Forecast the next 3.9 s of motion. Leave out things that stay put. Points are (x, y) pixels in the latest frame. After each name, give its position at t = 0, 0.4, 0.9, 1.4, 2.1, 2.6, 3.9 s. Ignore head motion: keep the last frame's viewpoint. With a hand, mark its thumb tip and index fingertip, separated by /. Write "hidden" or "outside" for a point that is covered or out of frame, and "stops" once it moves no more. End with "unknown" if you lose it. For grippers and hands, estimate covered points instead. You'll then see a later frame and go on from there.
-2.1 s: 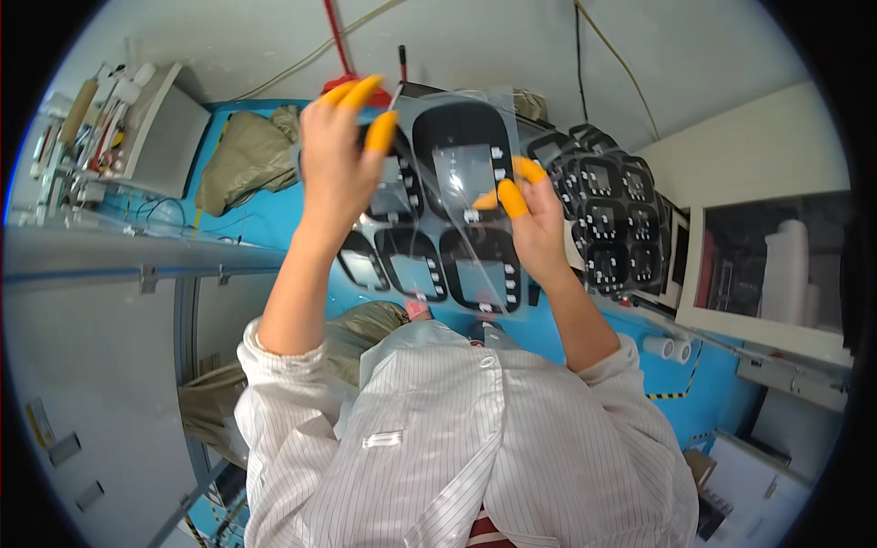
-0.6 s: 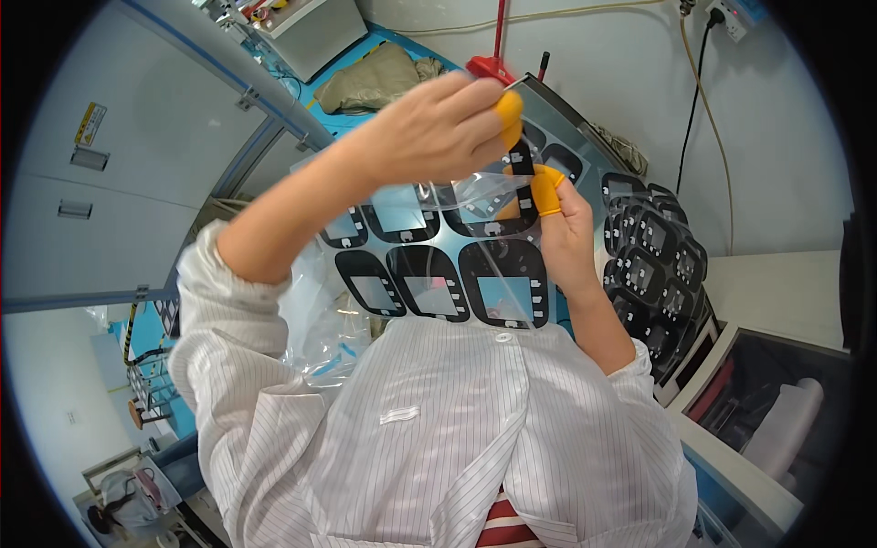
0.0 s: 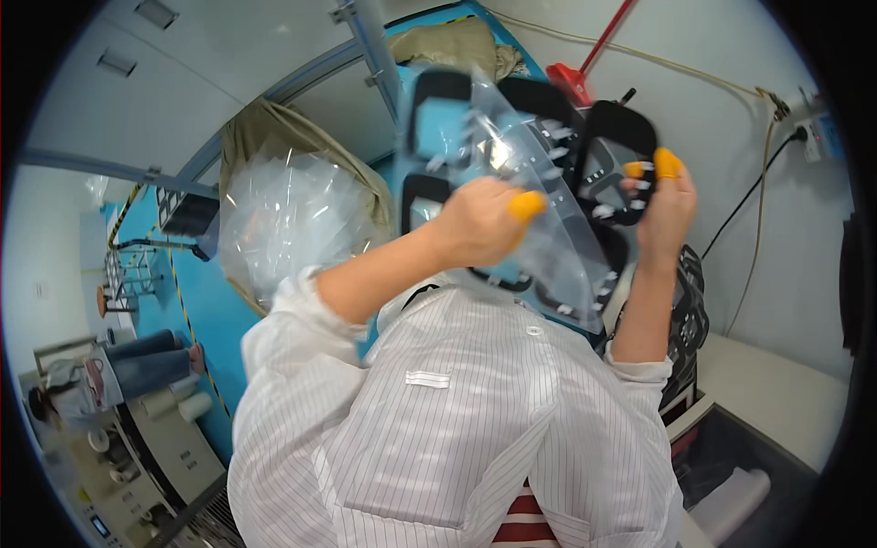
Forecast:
clear sheet with six black printed panels: (528, 185) (668, 162) (687, 306) (655, 366) (677, 315) hidden hidden
clear protective film: (534, 212) (279, 219) (298, 241) hidden hidden hidden hidden
clear sheet with six black printed panels: (562, 182) (562, 182) (562, 182) (562, 182) (529, 173) (526, 245) (492, 260)
clear protective film: hidden hidden (559, 184) (559, 184) (521, 175) (524, 242) (494, 244)
left hand: (505, 218)/(522, 206) (218, 236)/(213, 232) (296, 243)/(292, 241) (422, 137)/(416, 136) (446, 134)/(454, 127) (420, 151)/(421, 134) (382, 199)/(376, 190)
right hand: (668, 164)/(658, 157) (738, 228)/(730, 218) (713, 386)/(714, 376) (651, 432)/(650, 425) (635, 216)/(628, 205) (652, 273)/(647, 247) (599, 309)/(595, 281)

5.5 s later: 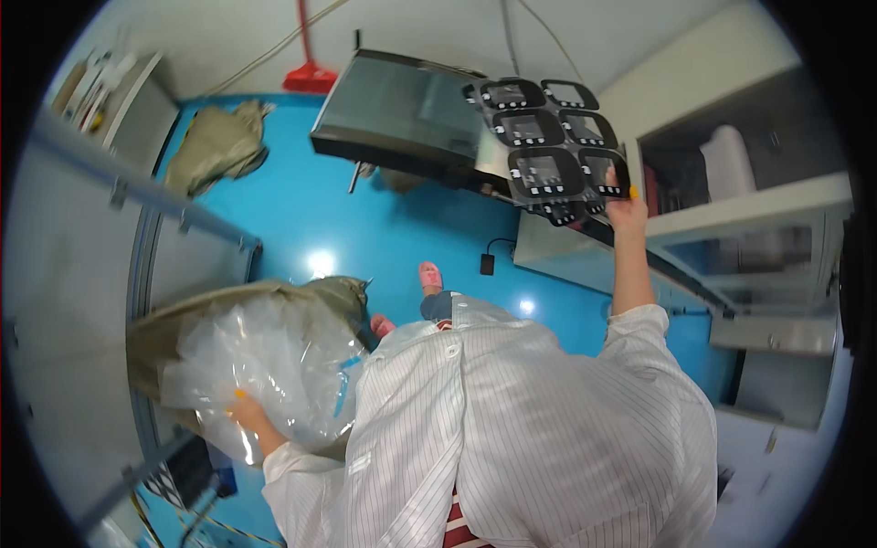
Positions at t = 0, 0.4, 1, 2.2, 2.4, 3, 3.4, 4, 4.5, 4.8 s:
clear sheet with six black printed panels: (555, 134) (539, 150) (532, 166) hidden hidden hidden hidden hidden hidden hidden
clear protective film: (260, 377) (235, 401) hidden hidden hidden hidden hidden hidden hidden hidden
stack of black printed sheets: (534, 158) (534, 158) (534, 158) (537, 155) (537, 151) (538, 156) (544, 141) (553, 152) (552, 161) (556, 154)
left hand: (244, 391)/(231, 398) (206, 421)/(205, 430) (452, 122)/(446, 123) (478, 83)/(484, 88) (475, 77)/(479, 80) (472, 77)/(479, 83) (482, 63)/(487, 71) (484, 71)/(493, 78) (489, 77)/(498, 85) (481, 67)/(488, 75)
right hand: (634, 185)/(622, 170) (606, 204)/(594, 191) (573, 234)/(563, 240) (567, 227)/(569, 220) (569, 223)/(570, 217) (564, 222)/(568, 216) (571, 214)/(578, 207) (579, 208)/(588, 201) (580, 228)/(591, 226) (583, 213)/(592, 207)

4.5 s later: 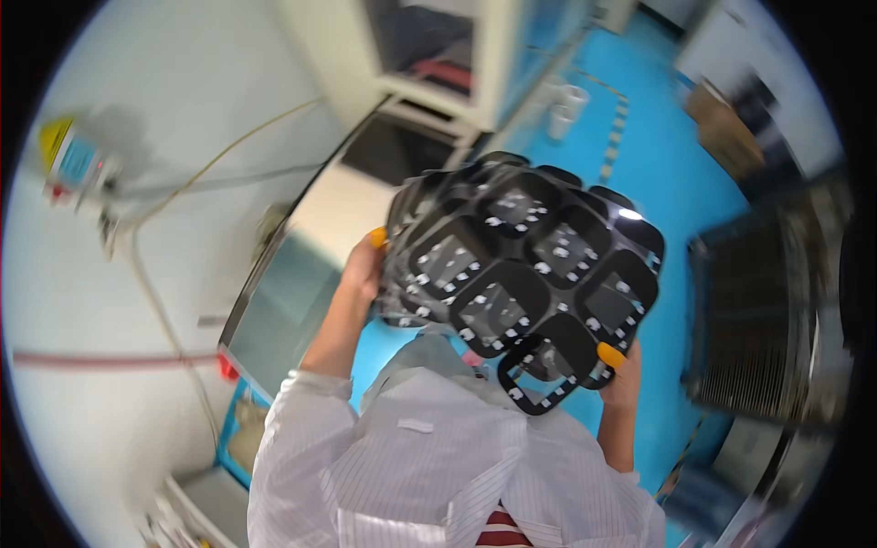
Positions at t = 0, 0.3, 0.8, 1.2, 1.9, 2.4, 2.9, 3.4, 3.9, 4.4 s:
stack of black printed sheets: (521, 274) (545, 255) (606, 263) (615, 238) (601, 207) (649, 219) (681, 227) (751, 291) (738, 387) (692, 435)
left hand: (378, 233)/(396, 230) (363, 229)/(378, 225) (417, 202)/(432, 203) (432, 187)/(445, 186) (421, 168)/(432, 168) (429, 153)/(448, 156) (504, 123)/(518, 129) (685, 173)/(688, 182) (745, 322)/(745, 331) (685, 458)/(680, 466)
right hand: (607, 344)/(617, 317) (599, 330)/(604, 297) (622, 345)/(626, 317) (633, 324)/(638, 299) (628, 298)/(636, 269) (646, 308)/(654, 275) (667, 301)/(675, 278) (698, 375)/(709, 377) (656, 433)/(661, 446) (614, 390)/(598, 416)

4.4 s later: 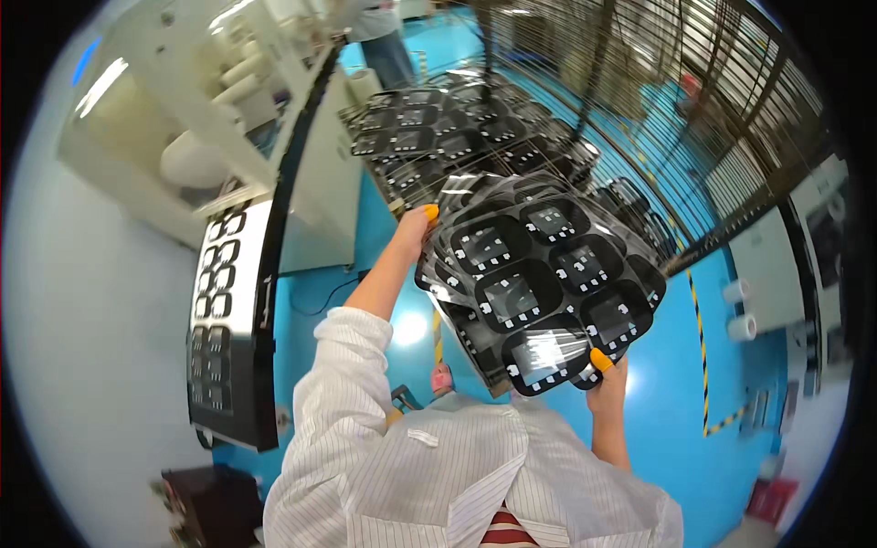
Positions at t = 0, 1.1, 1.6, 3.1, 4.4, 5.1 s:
clear sheet with six black printed panels: hidden hidden hidden (405, 245) (395, 271) (337, 270)
clear sheet with six black printed panels: hidden hidden hidden (547, 274) (587, 297) (566, 262)
left hand: (433, 212)/(441, 206) (483, 194)/(485, 196) (429, 328)/(446, 333) (304, 308)/(335, 288) (327, 321)/(338, 308) (294, 327)/(301, 321)
right hand: (595, 355)/(607, 333) (516, 389)/(505, 375) (538, 383)/(516, 383) (466, 302)/(456, 287) (657, 356)/(655, 353) (582, 341)/(587, 332)

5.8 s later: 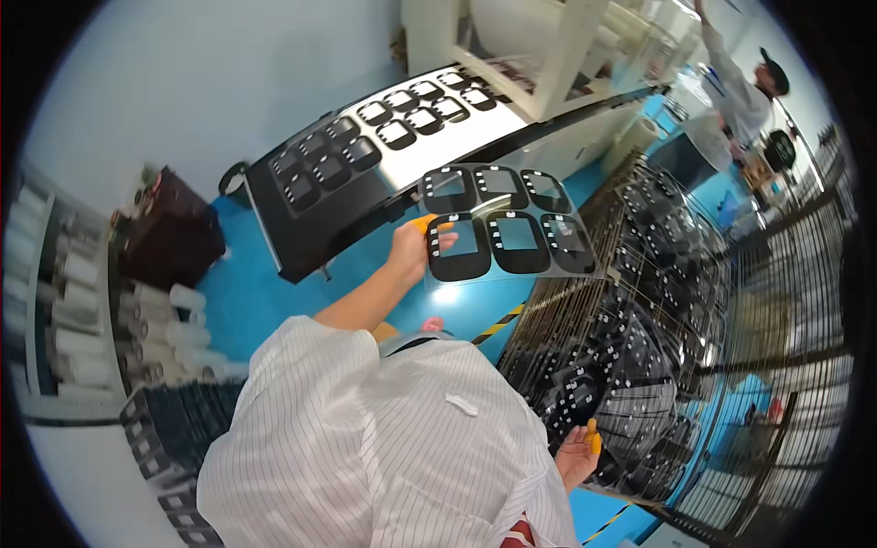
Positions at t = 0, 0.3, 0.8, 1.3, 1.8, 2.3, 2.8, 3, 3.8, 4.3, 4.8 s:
clear sheet with six black printed panels: (504, 219) (464, 203) (391, 165) (328, 180) (298, 244) (307, 247) (277, 267) (286, 263) (327, 233) (328, 198) (333, 181)
clear sheet with six black printed panels: (633, 370) (648, 374) (677, 343) (670, 274) (696, 245) (703, 246) (689, 211) (700, 211) (717, 236) (713, 249) (710, 252)
left hand: (426, 219)/(440, 217) (385, 217)/(400, 214) (328, 207)/(339, 204) (276, 238)/(286, 230) (264, 311)/(270, 300) (268, 309)/(273, 298) (250, 330)/(252, 319) (260, 330)/(261, 318) (288, 303)/(293, 289) (294, 264)/(297, 250) (297, 248)/(302, 234)
right hand: (600, 442)/(596, 430) (633, 447)/(633, 432) (637, 411)/(633, 393) (669, 332)/(663, 317) (723, 287)/(711, 271) (721, 291)/(711, 275) (696, 254)/(686, 239) (712, 252)/(700, 236) (740, 261)/(728, 247) (735, 290)/(722, 276) (734, 311)/(722, 296)

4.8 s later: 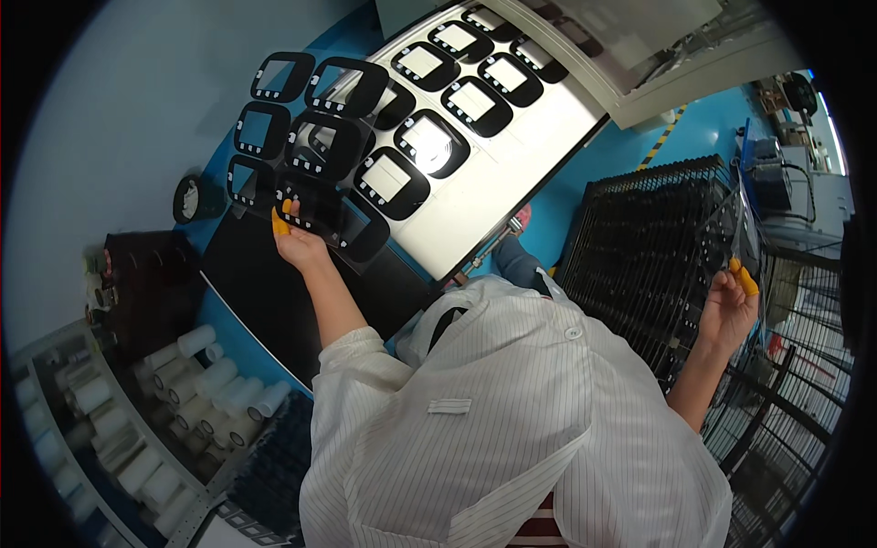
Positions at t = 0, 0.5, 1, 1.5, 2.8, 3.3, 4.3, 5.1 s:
clear sheet with six black printed panels: (299, 137) (317, 106) (292, 231) (345, 202) (323, 119) (439, 95) stops
clear sheet with six black printed panels: (737, 219) (733, 219) (717, 210) (735, 228) (595, 177) (544, 139) (275, 208) (361, 176)
clear sheet with six black printed panels: hidden hidden hidden hidden (682, 377) (682, 377) (717, 249) (755, 238)
left hand: (281, 222)/(281, 204) (284, 189)/(285, 173) (265, 303)/(273, 286) (298, 268)/(287, 252) (270, 178)/(260, 165) (390, 134)/(421, 133) (251, 303)/(250, 290) (325, 264)/(310, 254)
right hand: (750, 280)/(742, 263) (743, 273)/(736, 258) (728, 261)/(720, 244) (749, 271)/(736, 256) (518, 230)/(521, 213) (449, 209)/(449, 186) (699, 265)/(694, 259) (759, 309)/(759, 297)

